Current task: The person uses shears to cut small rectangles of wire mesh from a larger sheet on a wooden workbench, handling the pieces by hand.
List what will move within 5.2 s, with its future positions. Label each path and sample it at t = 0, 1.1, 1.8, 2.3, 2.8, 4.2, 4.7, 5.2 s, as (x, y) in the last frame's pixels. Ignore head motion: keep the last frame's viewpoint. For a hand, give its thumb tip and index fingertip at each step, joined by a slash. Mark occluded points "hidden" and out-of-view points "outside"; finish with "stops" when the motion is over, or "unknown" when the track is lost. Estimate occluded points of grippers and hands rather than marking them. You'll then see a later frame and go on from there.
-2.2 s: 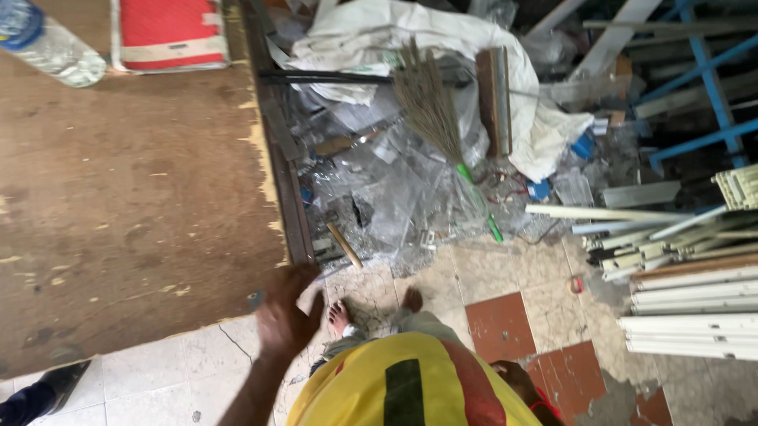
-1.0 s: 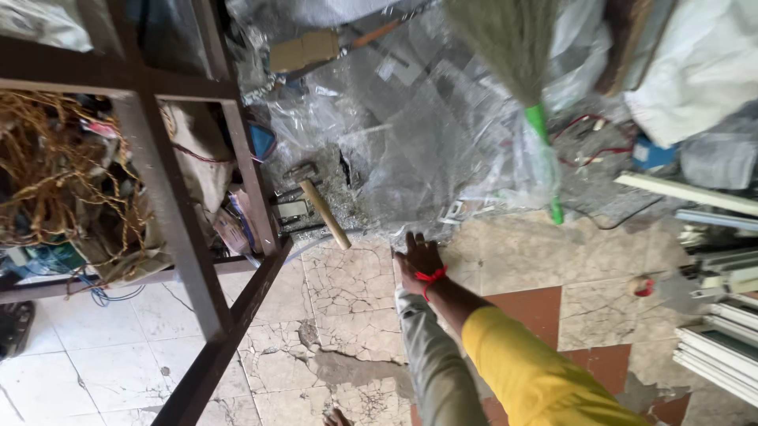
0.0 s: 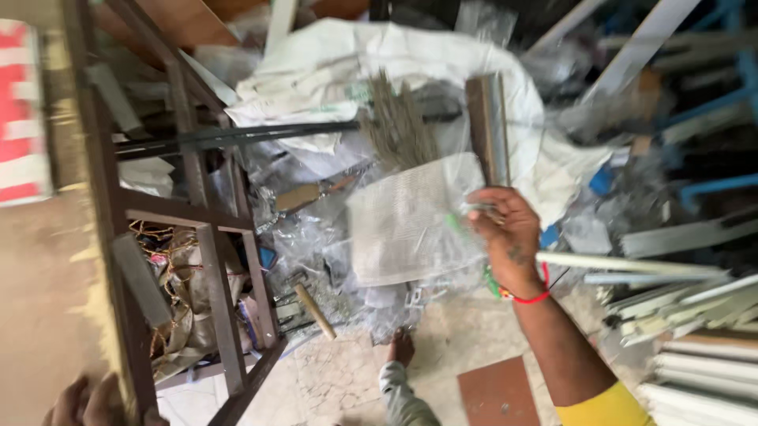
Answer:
wire mesh sheet: (415, 219) outside outside stops
right hand: (468, 220)/(478, 198) outside unknown

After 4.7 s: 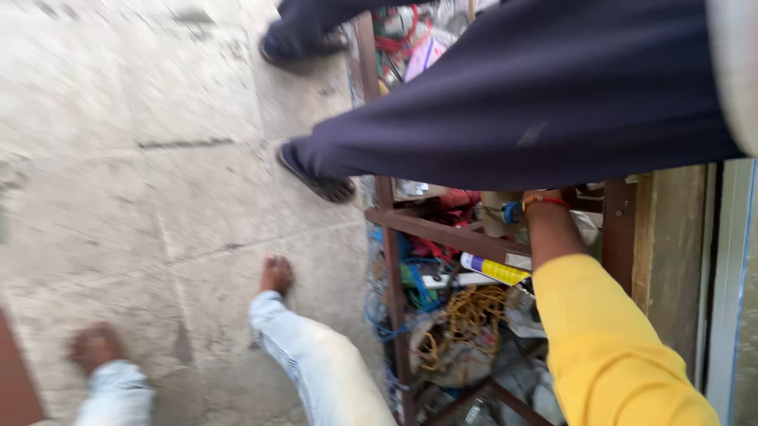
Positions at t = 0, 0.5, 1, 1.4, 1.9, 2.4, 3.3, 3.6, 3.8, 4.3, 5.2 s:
metal shears: hidden (554, 319) outside outside outside outside outside outside outside outside outside
left hand: (112, 300)/(112, 313) (302, 288)/(300, 305) outside outside outside outside outside outside outside outside outside
right hand: (542, 146)/(533, 150) (550, 337)/(528, 354) outside outside outside outside outside outside outside outside outside

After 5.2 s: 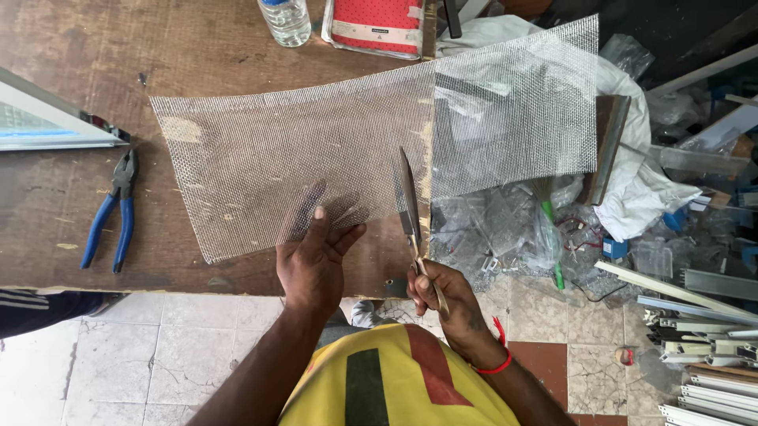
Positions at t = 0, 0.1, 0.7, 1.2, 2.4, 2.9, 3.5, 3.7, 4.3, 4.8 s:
wire mesh sheet: (377, 144) (373, 148) (374, 170) (369, 173) (365, 202) (318, 220) (325, 226) (323, 225) (298, 236) (297, 236)
metal shears: (415, 237) (414, 236) (415, 228) (406, 232) (397, 219) (378, 226) (376, 222) (374, 221) (361, 205) (358, 203)
left hand: (316, 216)/(331, 227) (319, 215)/(332, 240) (366, 215)/(368, 204) (360, 224)/(367, 225) (353, 243)/(367, 247) (348, 261)/(357, 254) (344, 268)/(348, 259) (340, 264)/(346, 261) (331, 268)/(329, 258) (329, 268)/(331, 262)
right hand: (419, 277)/(412, 292) (419, 278)/(414, 293) (419, 270)/(411, 287) (410, 273)/(410, 293) (401, 253)/(393, 273) (381, 261)/(382, 283) (383, 252)/(385, 277) (380, 252)/(382, 276) (371, 232)/(369, 257) (369, 230)/(371, 255)

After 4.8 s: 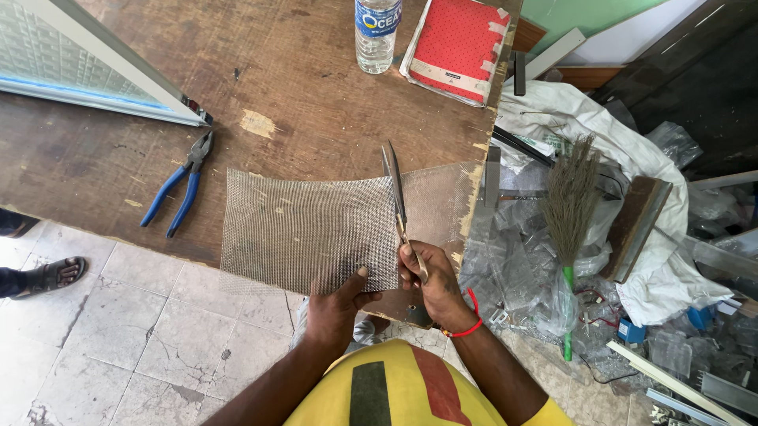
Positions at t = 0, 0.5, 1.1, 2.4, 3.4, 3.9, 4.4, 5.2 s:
wire mesh sheet: (349, 234) (345, 237) (287, 238) (426, 213) (351, 197) (411, 140) (431, 161) (435, 159)
rectangular wire mesh piece: hidden hidden (434, 213) (434, 212) (381, 222) stops
metal shears: (400, 219) (402, 220) (403, 222) (493, 167) (489, 245) (444, 274) (448, 260) (446, 257)
left hand: (362, 274)/(362, 270) (363, 275)/(364, 272) (347, 268)/(351, 266) (398, 246)/(388, 246) (299, 214)/(293, 209) (340, 179)/(339, 164) (355, 186)/(351, 166) (355, 188)/(351, 167)
right hand: (407, 245)/(402, 270) (408, 244)/(402, 270) (409, 249)/(403, 268) (476, 196)/(495, 198) (480, 274)/(469, 285) (456, 313)/(430, 317) (451, 301)/(430, 302) (451, 298)/(438, 311)

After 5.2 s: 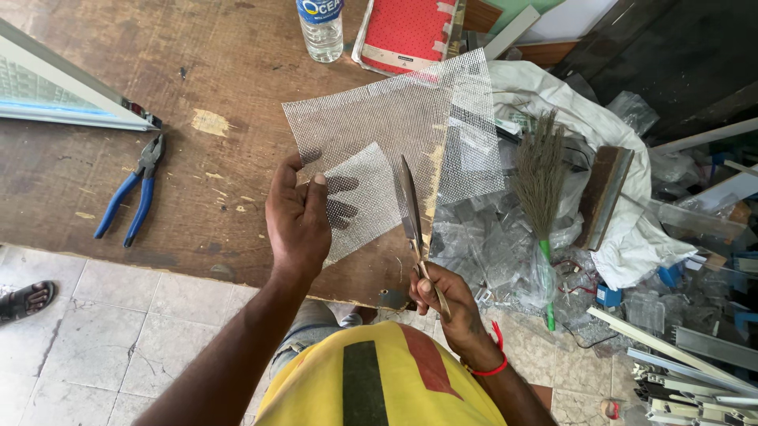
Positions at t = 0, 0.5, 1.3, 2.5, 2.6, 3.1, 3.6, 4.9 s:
wire mesh sheet: (397, 142) (388, 153) (400, 171) (396, 200) (395, 200) (394, 203) (377, 216) (352, 226)
metal shears: (417, 240) (412, 244) (417, 245) (421, 236) (421, 238) (418, 232) (415, 234) (381, 230)
left hand: (318, 177)/(313, 156) (329, 199)/(287, 137) (342, 230)/(336, 153) (354, 250)/(354, 172) (353, 250)/(352, 173) (350, 256)/(354, 179) (345, 260)/(349, 183) (313, 274)/(314, 199)
right hand: (424, 280)/(414, 294) (417, 286)/(414, 298) (422, 286)/(416, 297) (419, 272)/(415, 291) (418, 273)/(414, 292) (424, 270)/(416, 287) (418, 270)/(416, 286) (388, 261)/(390, 282)

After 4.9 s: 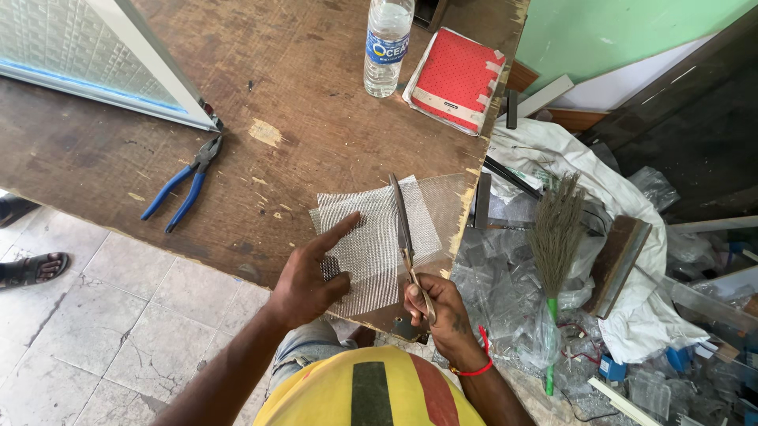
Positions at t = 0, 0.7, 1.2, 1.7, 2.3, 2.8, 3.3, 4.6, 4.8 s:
wire mesh sheet: (385, 243) (382, 252) (355, 248) (377, 229) (371, 195) (392, 177) (419, 200) (412, 202) (408, 202)
metal shears: (407, 252) (405, 237) (425, 246) (447, 238) (482, 248) (429, 279) (426, 269) stops
left hand: (341, 283)/(354, 213) (340, 282)/(359, 217) (337, 272)/(331, 196) (385, 257)/(358, 198) (343, 232)/(337, 218) (369, 211)/(371, 213) (388, 225)/(392, 230) (389, 187)/(391, 195) (390, 184)/(391, 190)
right hand: (410, 283)/(408, 303) (413, 261)/(402, 282) (425, 274)/(413, 287) (411, 278)/(418, 266) (478, 272)/(450, 270) (438, 311)/(417, 317) (436, 303)/(412, 311) (423, 306)/(416, 319) (422, 305)/(416, 320)

